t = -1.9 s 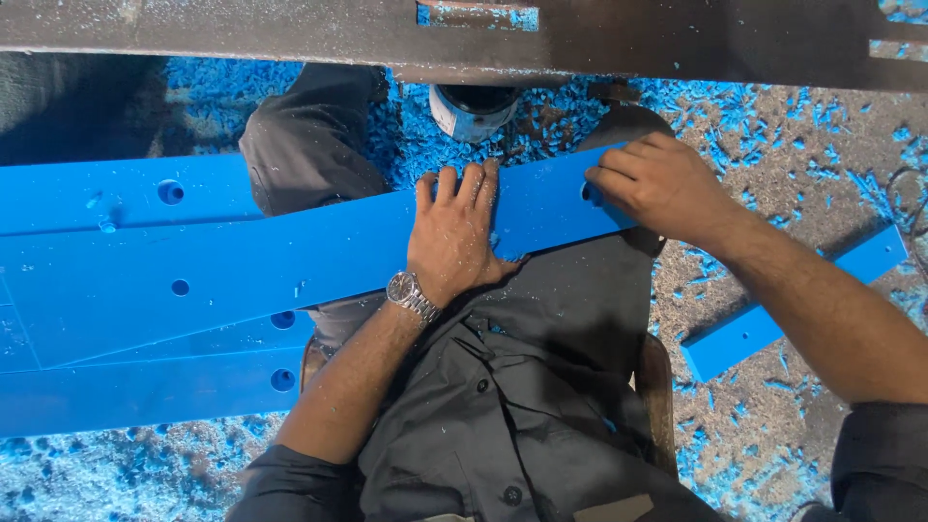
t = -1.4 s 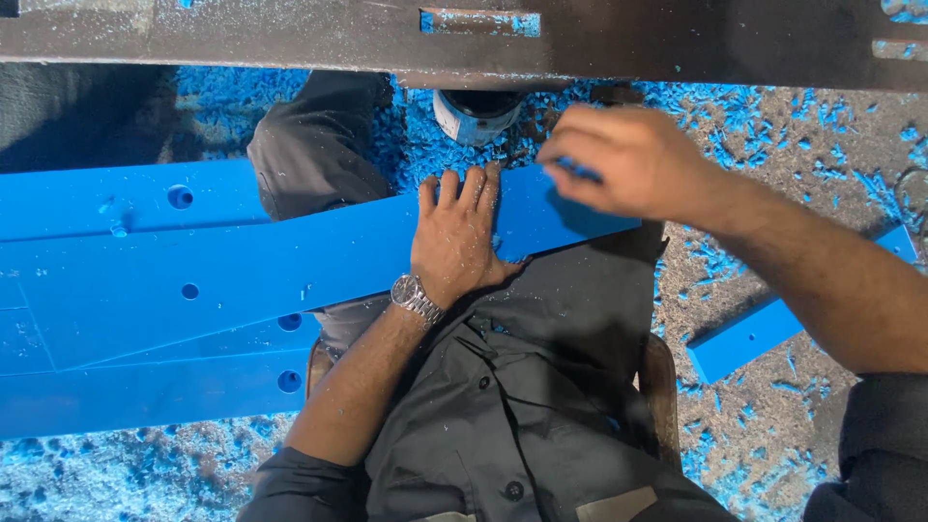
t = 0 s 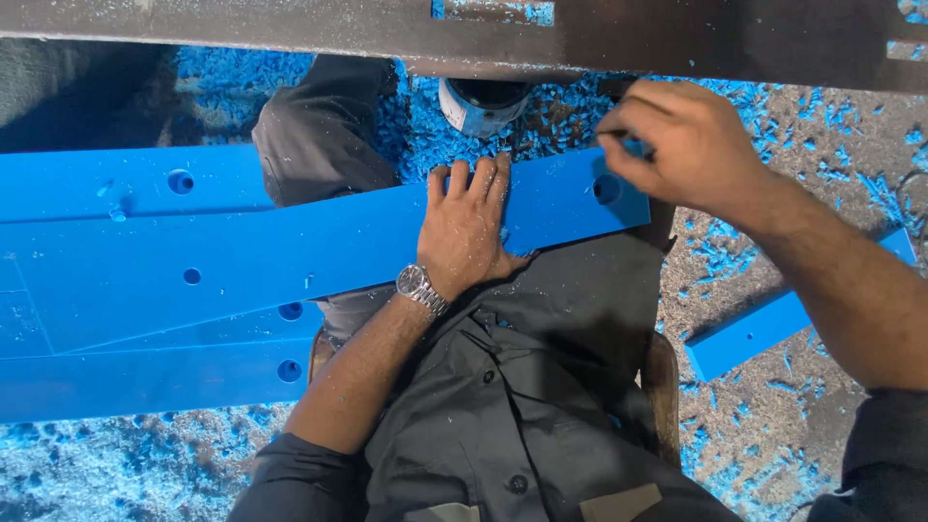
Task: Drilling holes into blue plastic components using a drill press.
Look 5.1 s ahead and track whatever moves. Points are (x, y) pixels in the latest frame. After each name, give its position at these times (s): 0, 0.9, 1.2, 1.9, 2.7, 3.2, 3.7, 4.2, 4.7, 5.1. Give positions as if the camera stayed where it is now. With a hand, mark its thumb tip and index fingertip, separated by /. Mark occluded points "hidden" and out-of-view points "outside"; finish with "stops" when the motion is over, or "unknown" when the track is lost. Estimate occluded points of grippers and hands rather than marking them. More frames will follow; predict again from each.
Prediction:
long blue plastic plank with two holes: (341, 246) (328, 258) (324, 280) (367, 268) (514, 185) (470, 221) (347, 189) (350, 120) (354, 95) (351, 95)
small dark metal plug: (629, 144) (714, 210) (620, 233) hidden hidden hidden hidden hidden hidden hidden
left hand: (530, 258)/(498, 153) (535, 199)/(501, 147) (415, 152)/(368, 105) (153, 441)/(92, 442) (481, 289)/(334, 242) (425, 305)/(459, 221) (332, 261)/(328, 178) (406, 161)/(384, 67) (449, 98)/outside (439, 83)/outside
right hand: (597, 175)/(603, 155) (683, 217)/(707, 214) (585, 238)/(602, 224) (325, 249)/(389, 215) (711, 200)/(675, 69) (552, 218)/(505, 203) (441, 199)/(415, 210) outside outside outside

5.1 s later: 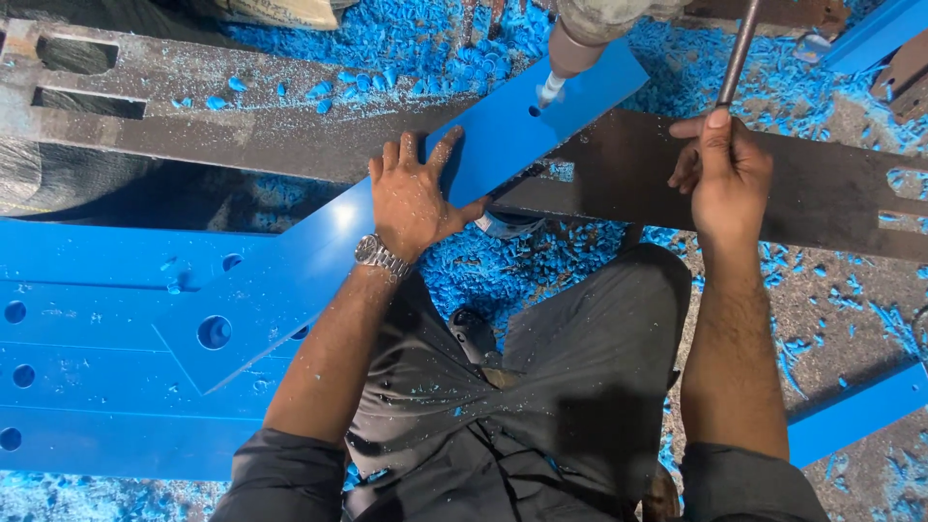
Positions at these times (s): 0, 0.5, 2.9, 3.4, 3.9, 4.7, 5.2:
drill press metal feed lever: (740, 58) (724, 32) outside outside outside outside outside
left hand: (482, 208)/(456, 127) (507, 190)/(486, 100) (514, 188)/(494, 99) (523, 185)/(501, 94) stops
right hand: (720, 111)/(681, 138) (704, 80)/(676, 108) outside outside outside outside/(786, 3) outside/(781, 7)

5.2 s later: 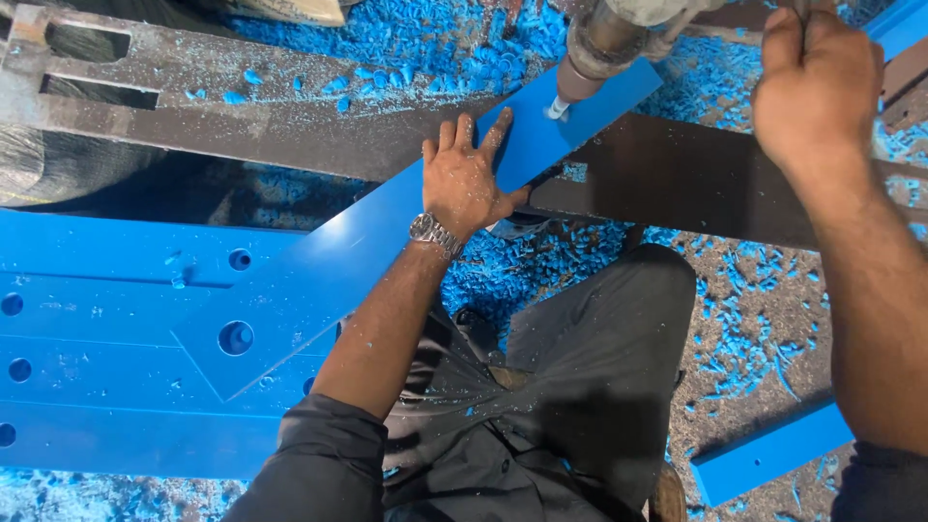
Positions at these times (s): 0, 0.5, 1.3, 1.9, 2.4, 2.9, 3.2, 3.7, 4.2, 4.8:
long blue plastic plank with two holes: (420, 220) (418, 217) (408, 220) (409, 226) (410, 216) (399, 214) (404, 207) (407, 207) (400, 213) (402, 197)
drill press metal feed lever: (803, 22) (799, 13) (767, 25) (768, 27) (762, 25) (757, 44) (769, 41) (774, 47) (769, 48) (775, 36)
left hand: (524, 197)/(506, 104) (522, 196)/(505, 103) (517, 197)/(498, 107) (512, 199)/(496, 107) (514, 198)/(496, 109) (505, 199)/(466, 100) (510, 202)/(456, 117) stops
right hand: (785, 27)/(791, 37) (780, 25)/(782, 41) (766, 37)/(756, 55) (759, 32)/(747, 56) (751, 35)/(745, 47) (719, 40)/(717, 85) (722, 50)/(712, 73) (729, 57)/(720, 73) (722, 58)/(714, 78) (725, 50)/(711, 72)

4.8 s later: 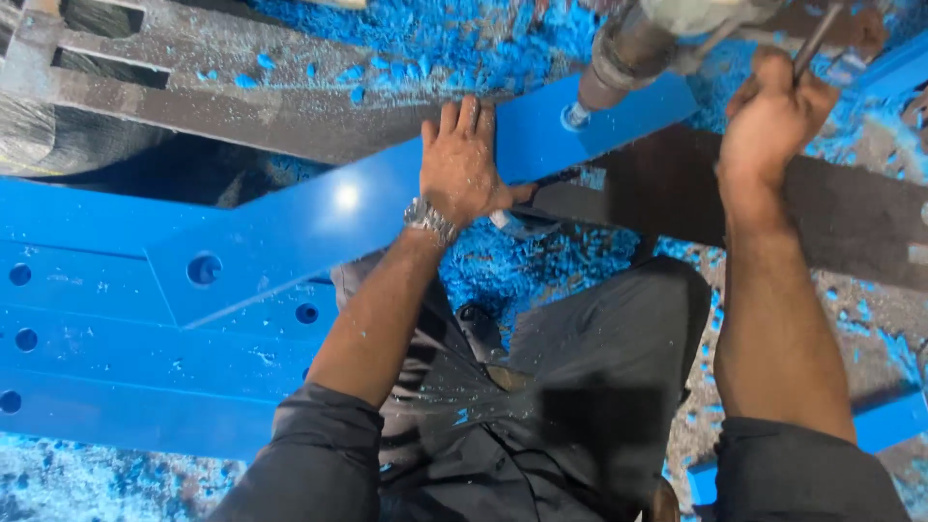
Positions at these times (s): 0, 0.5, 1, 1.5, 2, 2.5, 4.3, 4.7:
long blue plastic plank with two holes: (422, 194) (414, 214) (419, 212) (422, 217) (423, 205) (427, 198) (403, 173) (405, 174)
drill press metal feed lever: (813, 43) (800, 57) (808, 56) (796, 64) (794, 60) (806, 54) (748, 98) (748, 98)
right hand: (760, 56)/(743, 79) (759, 55)/(737, 87) (762, 52)/(741, 81) (762, 54)/(742, 103) (770, 53)/(742, 100) (779, 49)/(751, 93) (551, 66)/(586, 3) (578, 156)/(605, 132)

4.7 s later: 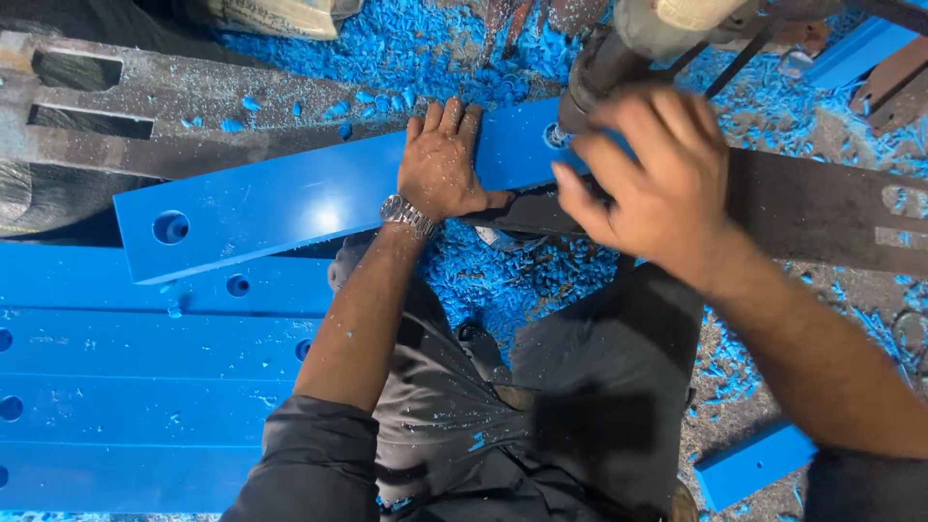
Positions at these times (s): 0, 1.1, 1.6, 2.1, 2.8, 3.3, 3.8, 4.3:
long blue plastic plank with two holes: (399, 184) (416, 182) (416, 182) (416, 182) (401, 179) (408, 174) stops
drill press metal feed lever: (737, 64) (806, 60) (766, 63) (777, 72) (763, 72) (759, 65) (764, 67) (752, 72)
left hand: (506, 203)/(473, 107) (532, 130)/(492, 68) unknown
right hand: (569, 149)/(592, 125) (812, 69)/(752, 137) (769, 76)/(724, 139) (780, 80)/(732, 143) (734, 67)/(718, 123) (732, 53)/(704, 91) (741, 58)/(718, 78) (737, 64)/(724, 72)

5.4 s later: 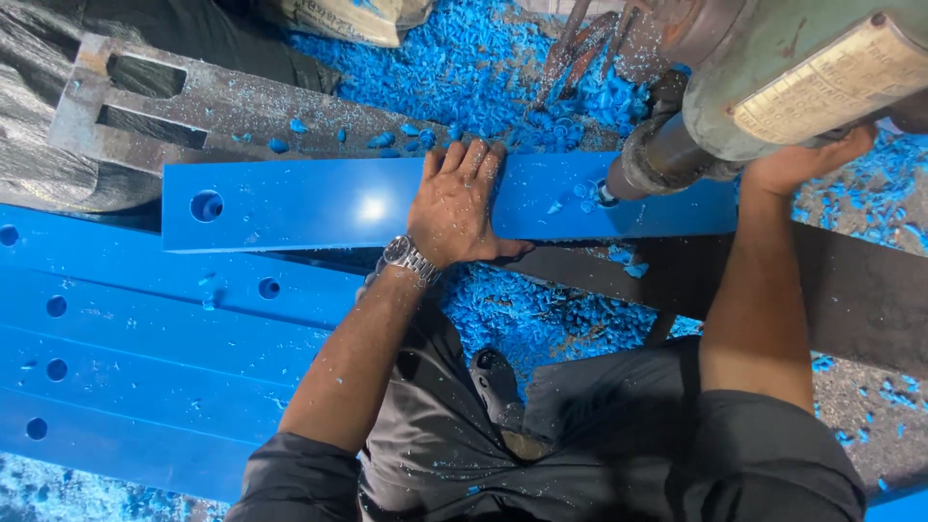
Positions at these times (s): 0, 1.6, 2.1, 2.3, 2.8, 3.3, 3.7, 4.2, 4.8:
long blue plastic plank with two holes: (447, 200) (445, 198) (438, 172) (427, 172) (414, 224) (413, 343) (406, 399) (464, 348) (365, 387)
left hand: (528, 252)/(497, 141) (531, 243)/(497, 136) (524, 217)/(486, 117) (521, 214)/(482, 112) (505, 252)/(469, 148) (466, 368)/(428, 266) (471, 419)/(429, 346) (228, 407)/(198, 399) (271, 363)/(264, 343)

